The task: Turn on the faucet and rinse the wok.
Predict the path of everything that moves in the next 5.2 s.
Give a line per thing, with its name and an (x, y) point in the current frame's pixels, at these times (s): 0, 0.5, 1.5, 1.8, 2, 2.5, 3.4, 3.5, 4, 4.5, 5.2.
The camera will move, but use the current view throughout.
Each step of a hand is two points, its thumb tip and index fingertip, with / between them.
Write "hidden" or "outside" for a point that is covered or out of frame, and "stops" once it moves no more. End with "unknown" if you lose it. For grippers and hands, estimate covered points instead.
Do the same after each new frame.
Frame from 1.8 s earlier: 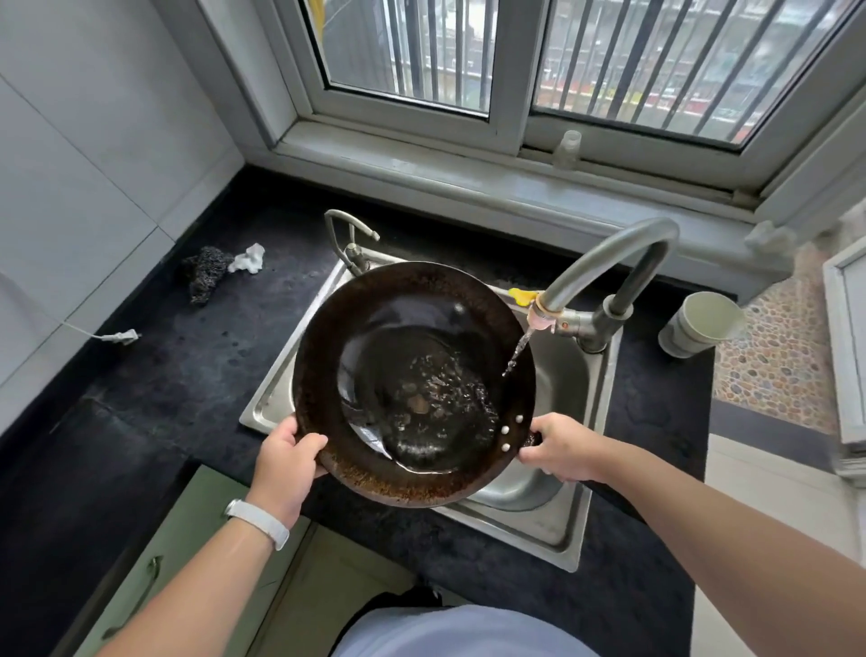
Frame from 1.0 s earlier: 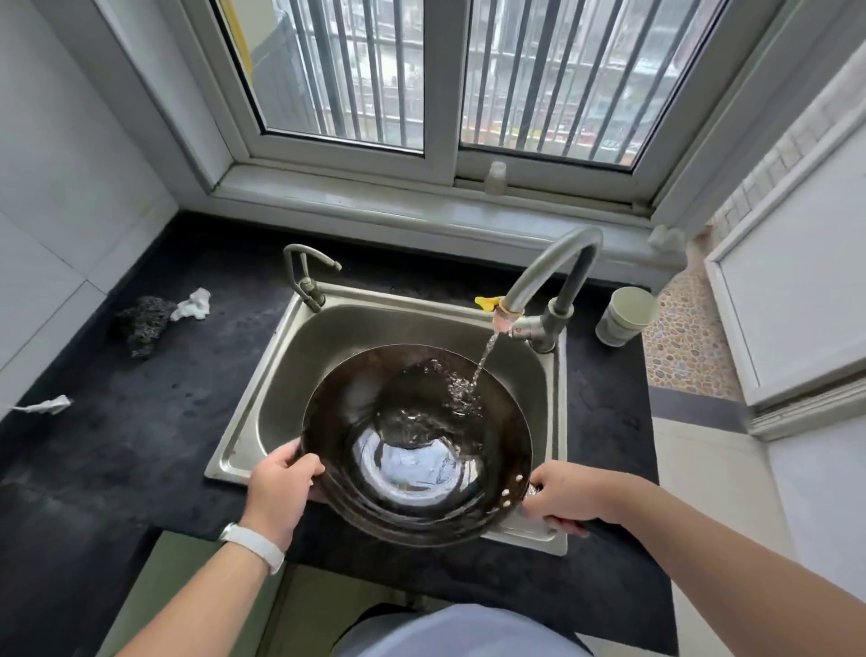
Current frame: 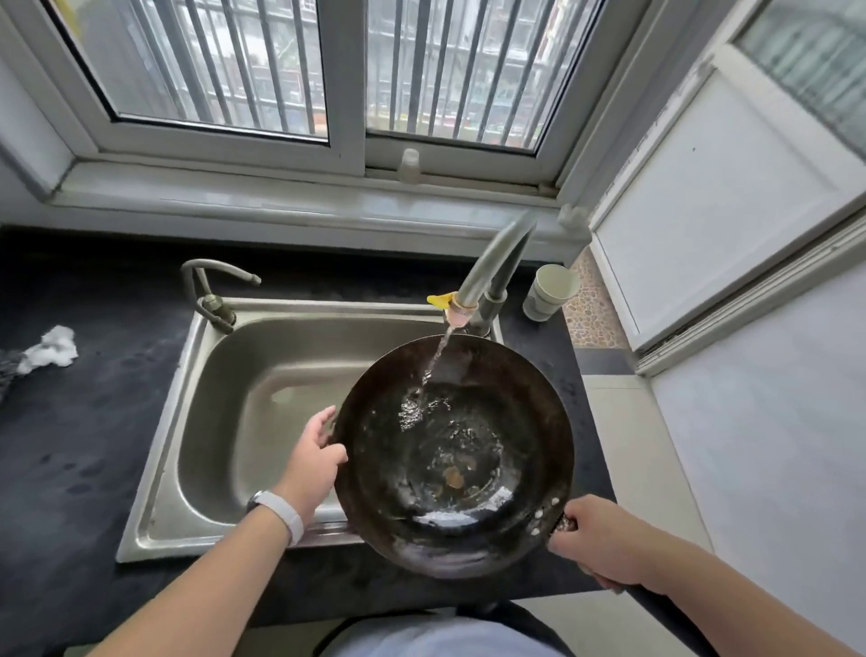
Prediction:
dark wok with black handle: (453, 455) (513, 450) (447, 457) (410, 466) (389, 469) (360, 453) (354, 432) (352, 422) (379, 402) (353, 398) (370, 404)
left hand: (337, 459)/(340, 411) (402, 420)/(417, 387) (335, 443)/(351, 407) (293, 449)/(312, 412) (268, 455)/(276, 419) (238, 449)/(236, 414) (243, 384)/(251, 365) (240, 370)/(253, 354) (261, 358)/(297, 364) (255, 358)/(297, 365) (275, 376)/(263, 365)
right hand: (552, 537)/(573, 552) (605, 535)/(620, 553) (552, 516)/(573, 527) (516, 521)/(541, 526) (506, 518)/(528, 522) (469, 477)/(475, 482) (471, 464)/(489, 472) (471, 455)/(493, 462) (488, 442)/(511, 446) (466, 427)/(476, 440) (474, 432)/(478, 431)

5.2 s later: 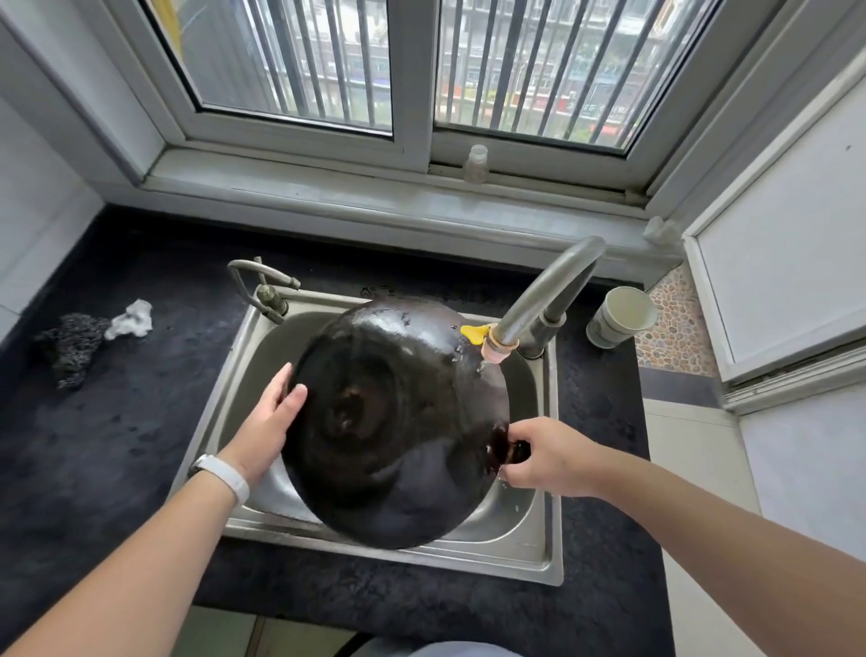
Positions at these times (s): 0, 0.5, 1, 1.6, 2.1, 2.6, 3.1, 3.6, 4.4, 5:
dark wok with black handle: (395, 423) (383, 460) (412, 456) (453, 449) (478, 459) (512, 475) (485, 484) (414, 466) (443, 407) (461, 387)
left hand: (303, 381)/(301, 363) (296, 442)/(285, 391) (344, 417)/(338, 375) (398, 404)/(402, 359) (478, 417)/(479, 373) (498, 416)/(500, 375) (461, 406)/(461, 366) (384, 413)/(383, 378) (439, 394)/(433, 360) (469, 388)/(467, 369)
right hand: (500, 473)/(506, 472) (503, 506)/(501, 507) (526, 518)/(520, 519) (561, 527)/(557, 533) (573, 543)/(576, 551) (600, 577)/(602, 583) (576, 583)/(575, 588) (512, 536)/(518, 546) (516, 474)/(527, 481) (517, 443)/(528, 451)

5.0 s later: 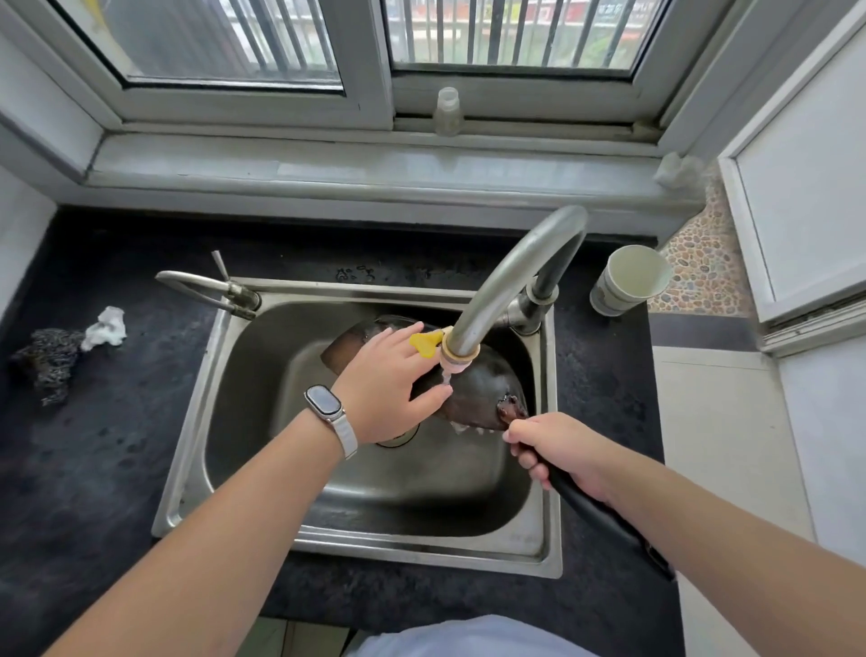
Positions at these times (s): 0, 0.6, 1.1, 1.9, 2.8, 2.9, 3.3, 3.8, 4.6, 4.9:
dark wok with black handle: (440, 382) (451, 393) (464, 414) (463, 419) (463, 433) (460, 433) (450, 432) (410, 430) (384, 406) (368, 393)
left hand: (446, 385)/(446, 361) (471, 408)/(459, 372) (445, 398)/(442, 354) (374, 357)/(401, 329) (441, 368)/(449, 343) (442, 367)/(451, 344) (381, 384)/(422, 350) (308, 440)/(338, 377) (293, 405)/(288, 376) (287, 426)/(290, 411)
right hand: (505, 438)/(515, 448) (523, 467)/(532, 478) (541, 507)/(555, 520) (544, 518)/(552, 532) (547, 506)/(546, 517) (546, 507)/(546, 521) (537, 505)/(539, 520) (516, 494)/(521, 498) (498, 502)/(502, 509) (474, 492)/(473, 503)

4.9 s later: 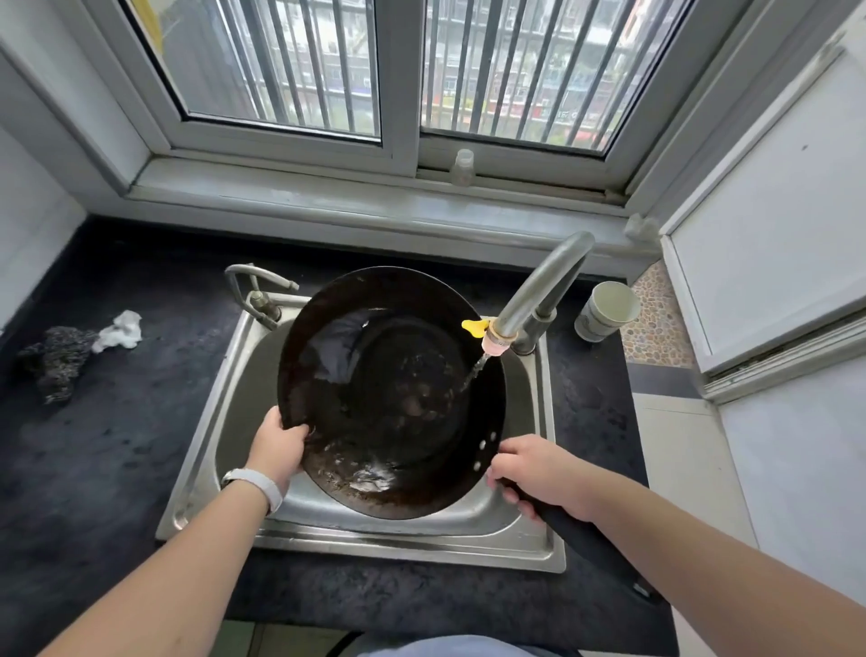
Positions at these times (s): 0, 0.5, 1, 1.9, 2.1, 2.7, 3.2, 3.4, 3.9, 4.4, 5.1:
dark wok with black handle: (392, 393) (369, 415) (360, 427) (399, 442) (405, 442) (411, 439) (400, 418) (395, 408) (398, 387) (385, 390) (371, 400)
left hand: (304, 430)/(310, 414) (260, 425)/(273, 415) (268, 421)/(239, 383) (473, 308)/(494, 333) (481, 314)/(497, 336) (454, 351)/(450, 351) (292, 418)/(284, 386) (292, 416)/(267, 387) (312, 404)/(306, 381) (309, 417)/(311, 405) (264, 412)/(265, 385)
right hand: (496, 476)/(496, 486) (464, 487)/(469, 495) (448, 510)/(457, 515) (478, 513)/(487, 520) (485, 512)/(491, 518) (497, 509)/(505, 518) (491, 499)/(496, 511) (488, 489)/(488, 499) (497, 466)/(506, 481) (512, 457)/(527, 467) (480, 493)/(487, 504)

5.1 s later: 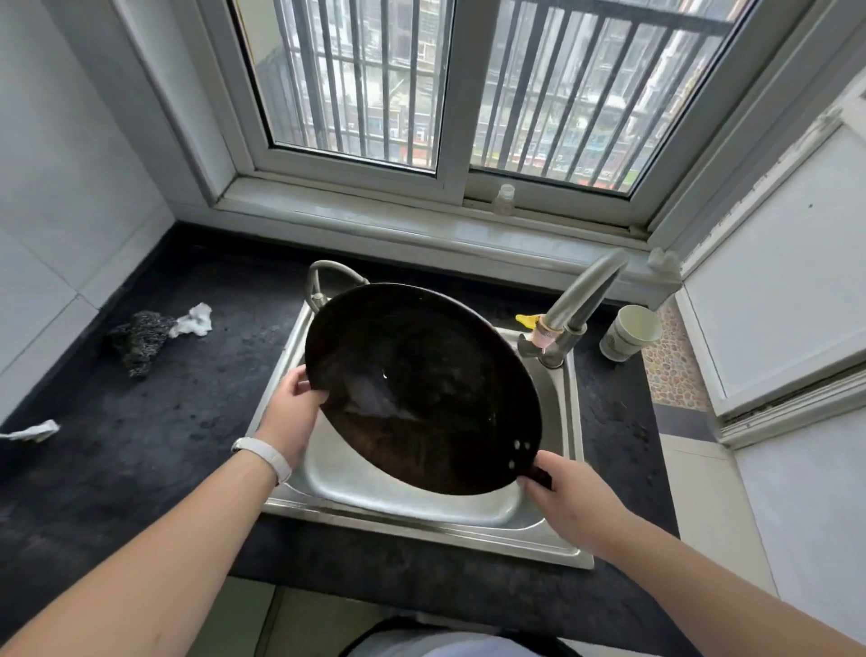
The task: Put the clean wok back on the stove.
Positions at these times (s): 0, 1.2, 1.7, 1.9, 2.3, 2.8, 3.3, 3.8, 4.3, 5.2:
dark wok with black handle: (424, 387) outside outside outside hidden hidden hidden hidden hidden hidden
left hand: (325, 393)/(328, 370) outside outside unknown
right hand: (520, 477)/(526, 486) outside outside outside unknown

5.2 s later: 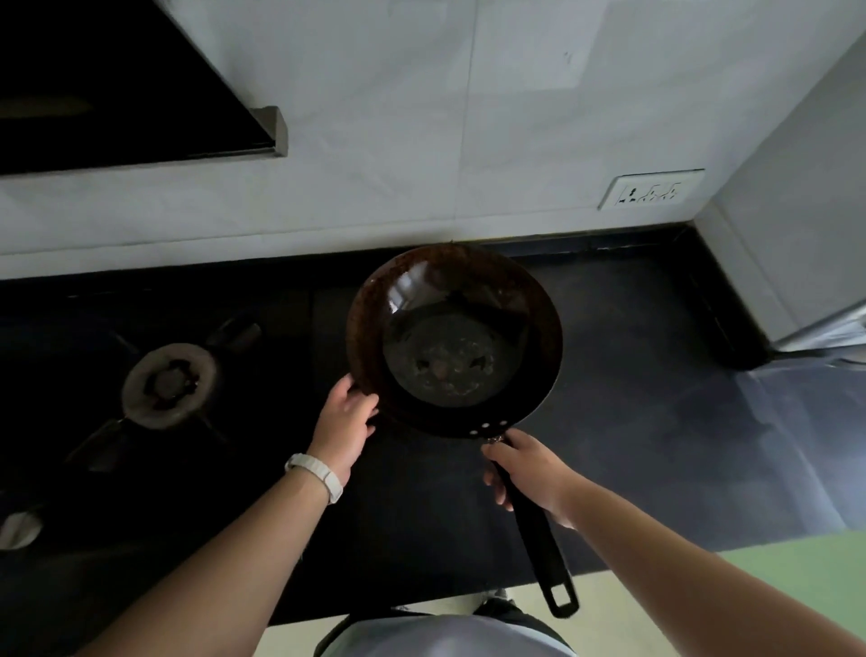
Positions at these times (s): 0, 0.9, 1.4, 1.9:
dark wok with black handle: (455, 340) (477, 362) (473, 357) (464, 362)
left hand: (375, 394)/(360, 369) (323, 517)/(331, 485) (292, 465)/(300, 440) (259, 453)/(269, 432)
right hand: (484, 448)/(486, 460) (391, 460)/(399, 458) (359, 435)/(350, 403) (350, 429)/(348, 396)

